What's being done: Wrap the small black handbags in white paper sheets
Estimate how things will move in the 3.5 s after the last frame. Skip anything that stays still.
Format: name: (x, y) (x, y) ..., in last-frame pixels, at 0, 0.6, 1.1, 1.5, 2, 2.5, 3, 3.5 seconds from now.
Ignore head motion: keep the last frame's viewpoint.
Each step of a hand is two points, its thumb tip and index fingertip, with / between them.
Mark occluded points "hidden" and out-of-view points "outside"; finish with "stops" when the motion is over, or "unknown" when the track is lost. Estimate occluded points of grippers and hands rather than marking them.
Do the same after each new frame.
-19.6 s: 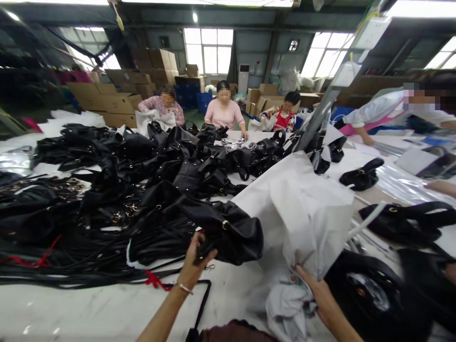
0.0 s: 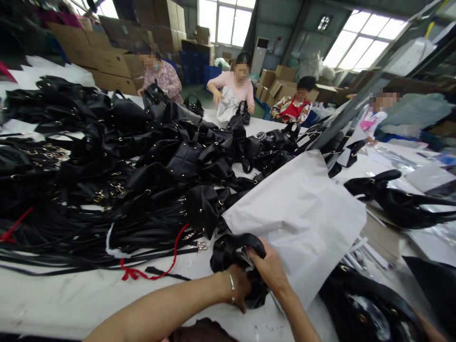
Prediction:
large white paper sheet: (298, 219) (298, 219) (298, 219) (301, 221) (339, 236) (371, 245) (340, 230) (358, 226)
left hand: (249, 310)/(251, 289) (211, 215)/(218, 205) (211, 237)/(215, 235) (222, 246)/(224, 237) (296, 323)/(300, 319) (305, 296)/(301, 301) (286, 286)/(287, 281) (292, 287)/(291, 289)
right hand: (249, 249)/(249, 249) (253, 260)/(250, 253) (275, 287)/(274, 275) (275, 282)/(270, 281) (288, 279)/(285, 278) (297, 262)/(296, 262) (310, 245)/(310, 246) (328, 242)/(320, 241)

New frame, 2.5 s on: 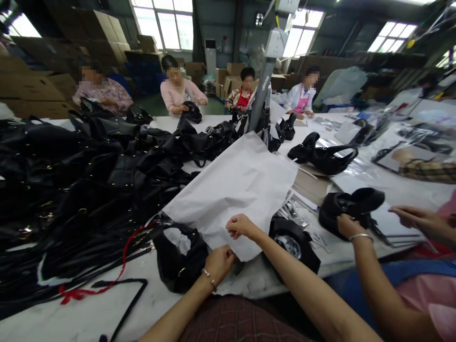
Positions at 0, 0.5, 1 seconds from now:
large white paper sheet: (234, 192) (234, 190) (234, 182)
left hand: (236, 253)/(235, 259) (234, 253)/(237, 249) (240, 252)/(241, 254)
right hand: (230, 229)/(229, 229) (242, 212)/(243, 213) (240, 203)/(240, 205)

